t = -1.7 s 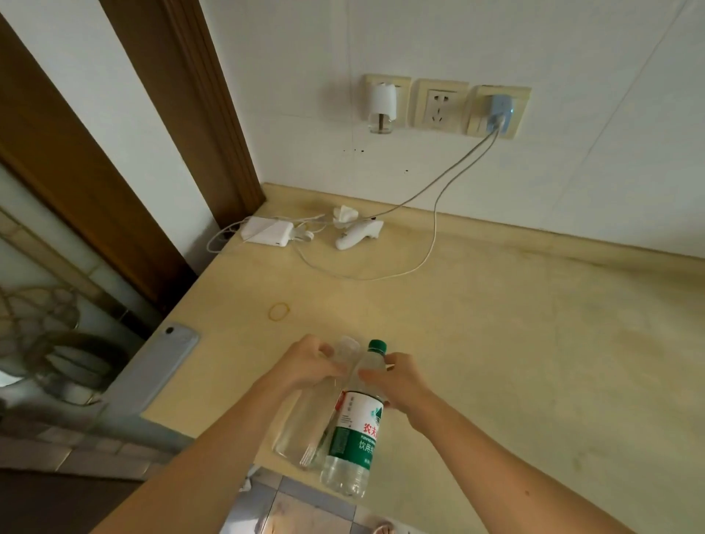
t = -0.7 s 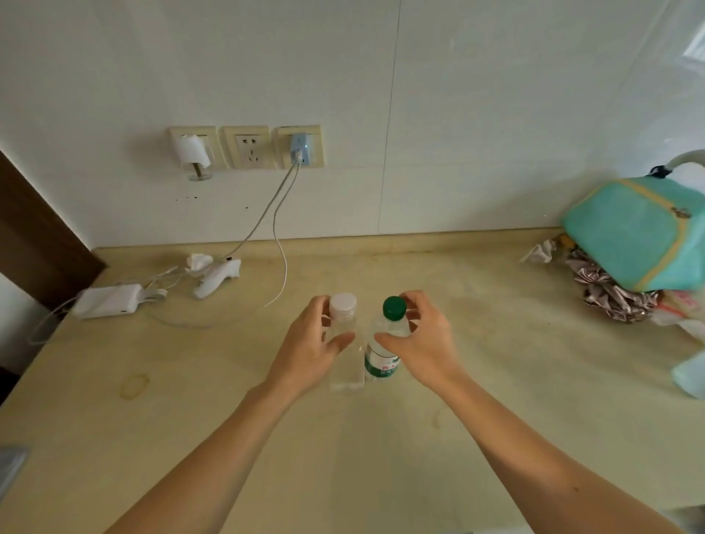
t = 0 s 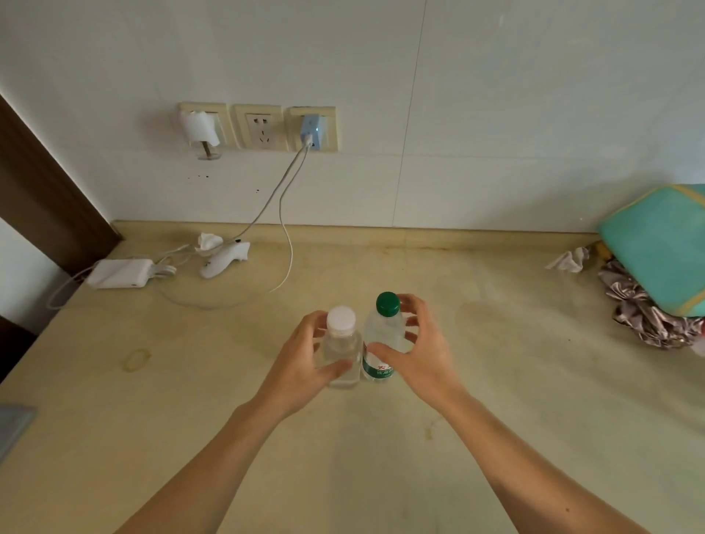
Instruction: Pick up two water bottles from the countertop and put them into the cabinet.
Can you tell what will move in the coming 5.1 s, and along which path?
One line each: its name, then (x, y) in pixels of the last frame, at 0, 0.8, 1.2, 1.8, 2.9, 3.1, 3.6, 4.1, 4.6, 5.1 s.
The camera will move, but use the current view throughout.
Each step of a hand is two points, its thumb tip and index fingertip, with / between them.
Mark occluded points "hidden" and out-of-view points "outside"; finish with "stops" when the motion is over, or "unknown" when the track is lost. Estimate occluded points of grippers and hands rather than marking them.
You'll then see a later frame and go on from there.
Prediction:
clear unlabeled bottle with white cap: (342, 350) (342, 350) (348, 277) hidden hidden hidden hidden hidden hidden hidden
green-capped bottle with green and white label: (382, 338) (386, 339) (431, 277) hidden hidden hidden hidden hidden hidden hidden
left hand: (354, 361)/(334, 314) (357, 382)/(330, 344) (368, 321)/(340, 278) unknown
right hand: (368, 346)/(395, 298) (369, 376)/(381, 343) (395, 321)/(416, 294) unknown

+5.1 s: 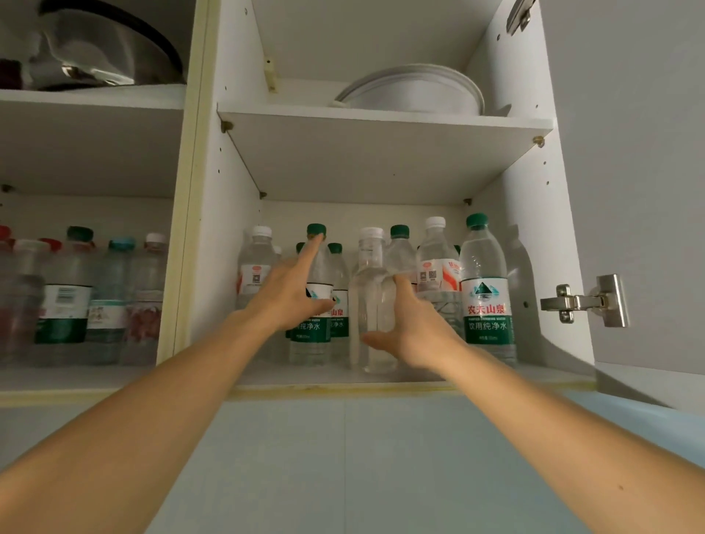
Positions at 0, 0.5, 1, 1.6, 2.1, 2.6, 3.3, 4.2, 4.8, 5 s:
clear unlabeled bottle with white cap: (372, 302) (336, 303) (331, 303) (328, 305) (326, 302) (359, 307) stops
green-capped bottle with green and white label: (486, 294) (486, 294) (486, 294) (486, 294) (486, 294) (482, 289) (483, 295) (505, 293) stops
green-capped bottle with green and white label: (401, 275) (401, 275) (401, 275) (401, 275) (401, 275) (401, 275) (402, 297) (374, 298) stops
left hand: (336, 303)/(317, 232) (317, 288)/(308, 236) (305, 318)/(303, 248) (309, 321)/(293, 249) (317, 304)/(292, 243) (336, 292)/(311, 245) (426, 289)/(384, 251) (398, 311)/(365, 245) (406, 287)/(379, 233) (413, 245)/(398, 215)
right hand: (364, 336)/(392, 277) (335, 334)/(356, 285) (334, 337)/(346, 283) (332, 337)/(345, 280) (335, 329)/(343, 292) (450, 311)/(471, 268) (472, 306)/(512, 268) (421, 338)/(450, 256) (450, 335)/(445, 286) (462, 318)/(456, 276)

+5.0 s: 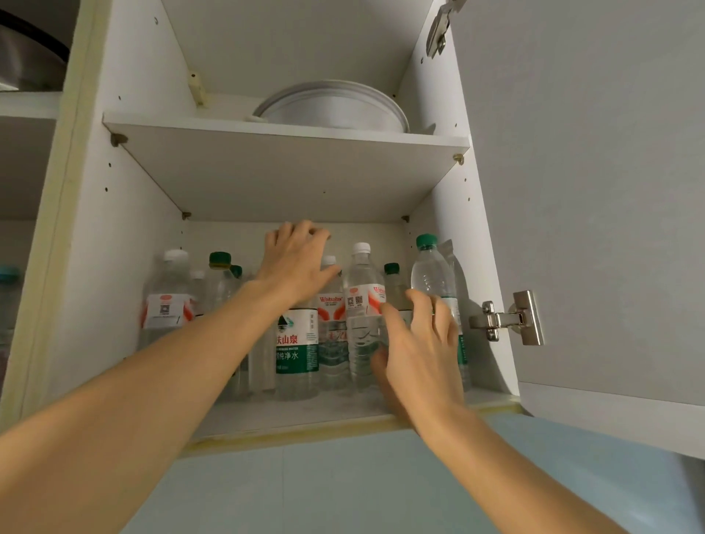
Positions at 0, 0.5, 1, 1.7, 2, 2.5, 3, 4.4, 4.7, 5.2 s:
green-capped bottle with green and white label: (436, 308) (436, 308) (436, 308) (436, 308) (436, 308) (429, 313) (430, 313) (422, 316) (416, 316) (407, 317)
left hand: (343, 264)/(328, 233) (334, 266)/(333, 256) (340, 253)/(340, 248) (345, 264)/(338, 242) (299, 346)/(308, 238) (317, 361)/(304, 271) (360, 359)/(355, 268) (355, 368)/(356, 271) (364, 363)/(360, 276) (367, 359)/(369, 283)
right hand: (392, 341)/(384, 296) (364, 353)/(363, 292) (357, 359)/(354, 304) (363, 356)/(363, 304) (379, 360)/(377, 297) (402, 362)/(404, 296) (416, 368)/(409, 301) (419, 346)/(435, 321) (414, 346)/(426, 326) (409, 345)/(410, 335)

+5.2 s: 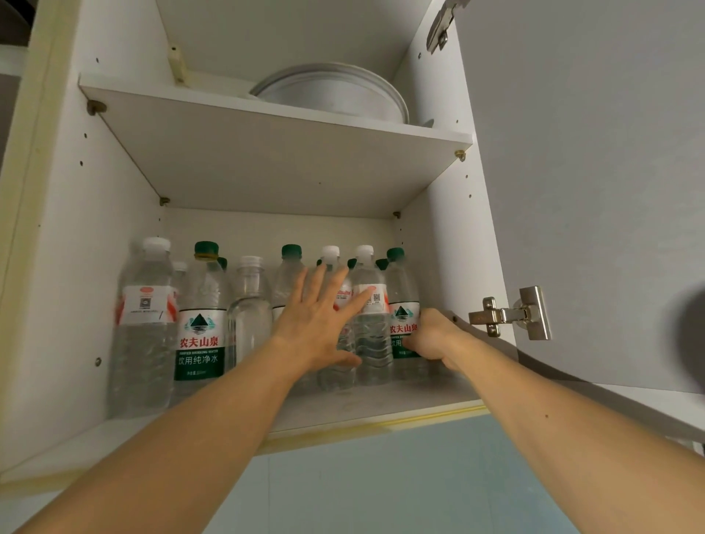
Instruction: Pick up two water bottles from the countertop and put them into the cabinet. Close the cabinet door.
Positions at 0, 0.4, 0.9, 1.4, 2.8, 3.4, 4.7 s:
grey cabinet door: (595, 204) (595, 204) (595, 204) (595, 204) outside hidden (319, 131)
left hand: (364, 356)/(368, 278) (386, 354)/(374, 283) (385, 362)/(388, 295) (383, 296)/(368, 262) unknown
right hand: (406, 342)/(405, 332) (406, 341)/(407, 331) (405, 343)/(411, 329) (422, 309)/(430, 288) unknown

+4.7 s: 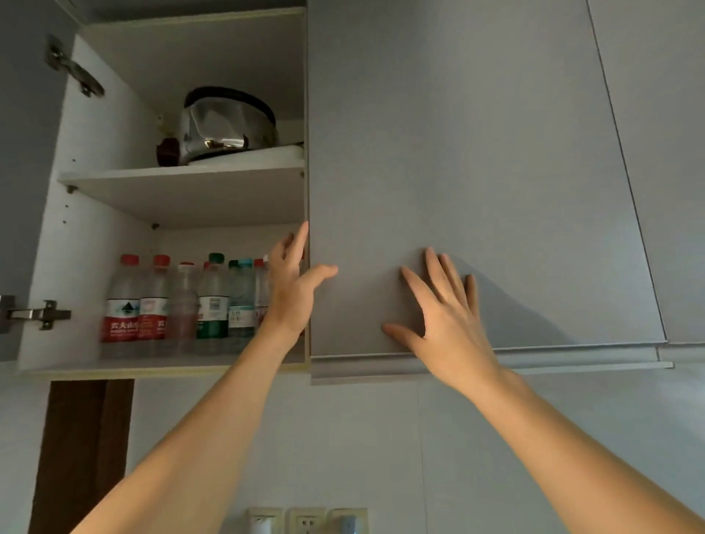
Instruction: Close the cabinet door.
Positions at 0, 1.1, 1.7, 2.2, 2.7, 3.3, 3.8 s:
grey cabinet door: (468, 176) (340, 203) stops
grey cabinet door: (24, 176) (24, 176) outside outside outside (88, 188) (156, 199)
left hand: (336, 264)/(309, 221) (18, 277)/(37, 257) unknown
right hand: (387, 324)/(405, 268) (156, 327)/(172, 289) outside outside outside (167, 259)/(220, 193) (286, 321)/(300, 274)

